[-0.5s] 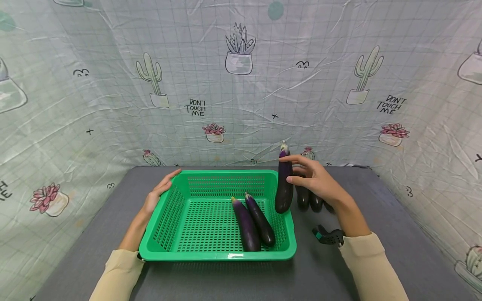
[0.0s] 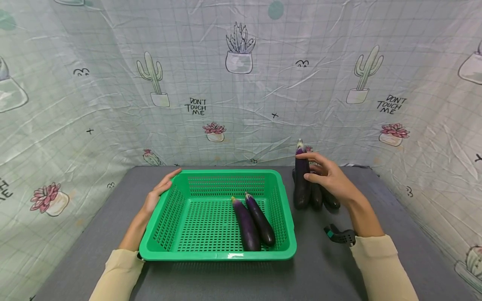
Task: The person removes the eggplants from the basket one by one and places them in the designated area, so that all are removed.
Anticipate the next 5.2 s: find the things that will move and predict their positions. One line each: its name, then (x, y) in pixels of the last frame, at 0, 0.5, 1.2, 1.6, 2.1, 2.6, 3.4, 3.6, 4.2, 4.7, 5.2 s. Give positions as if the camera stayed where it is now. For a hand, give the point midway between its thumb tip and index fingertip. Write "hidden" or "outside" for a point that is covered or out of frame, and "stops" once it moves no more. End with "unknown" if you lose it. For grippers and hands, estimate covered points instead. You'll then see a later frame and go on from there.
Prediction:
slender dark purple eggplant: (302, 176) (317, 175) (333, 174) (341, 171) (345, 175) (348, 178) (344, 185) (343, 186) (341, 189) stops
right hand: (300, 166) (313, 164) (329, 163) (337, 162) (340, 167) (341, 173) (339, 179) (338, 180) (336, 182) stops

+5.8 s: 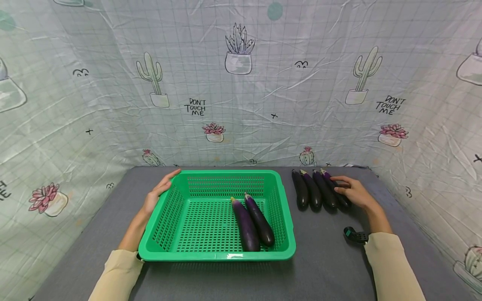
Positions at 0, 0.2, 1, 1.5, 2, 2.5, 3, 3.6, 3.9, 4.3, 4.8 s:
right hand: (332, 184) (332, 184) (333, 183) (334, 180) (337, 175) (335, 166) (330, 161) (318, 160) (307, 162) (283, 165) (243, 178)

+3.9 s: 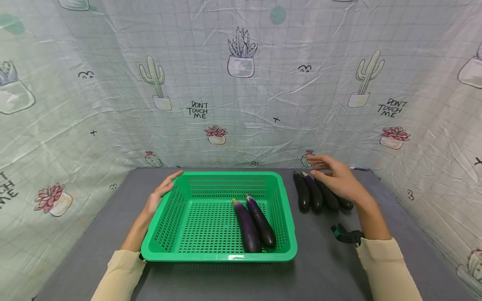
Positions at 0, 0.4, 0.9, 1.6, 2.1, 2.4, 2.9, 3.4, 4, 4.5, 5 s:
thick purple eggplant: (249, 227) (249, 227) (249, 227) (249, 227) (249, 227) (249, 227) (246, 227) (244, 226) (240, 222) (237, 216) (237, 208)
right hand: (308, 165) (285, 168) (245, 180) (228, 199) (229, 209) (229, 218) (228, 224) (227, 220) (223, 213) (222, 208) (223, 198)

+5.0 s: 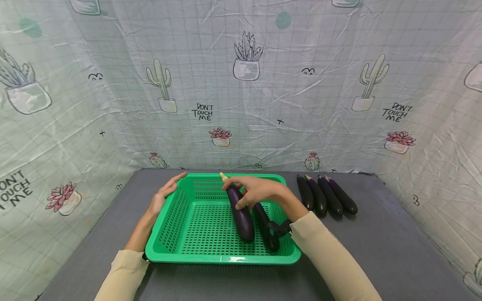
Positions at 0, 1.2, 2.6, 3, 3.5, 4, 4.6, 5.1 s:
thick purple eggplant: (240, 210) (260, 183) (308, 174) (319, 173) (329, 174) (347, 173) (362, 173) (370, 176)
right hand: (227, 200) (254, 171) (308, 163) (319, 162) (328, 165) (343, 164) (358, 167) (364, 170)

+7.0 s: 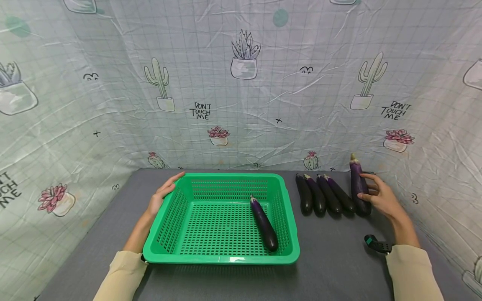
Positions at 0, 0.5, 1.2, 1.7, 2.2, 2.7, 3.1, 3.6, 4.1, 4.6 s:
right hand: (358, 185) (355, 189) (352, 190) (354, 189) (354, 191) (354, 192) (354, 192) (356, 192) (361, 189) (357, 174)

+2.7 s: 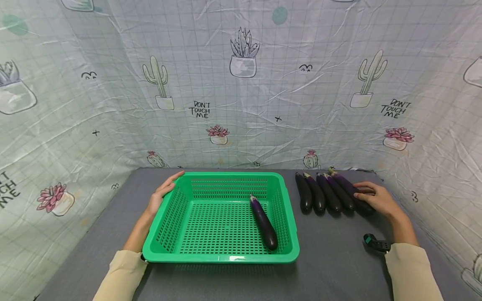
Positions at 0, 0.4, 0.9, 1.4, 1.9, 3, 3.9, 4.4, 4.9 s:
right hand: (353, 190) (354, 191) (355, 191) (360, 187) (357, 172) (322, 164) (251, 180) (244, 198) (243, 209)

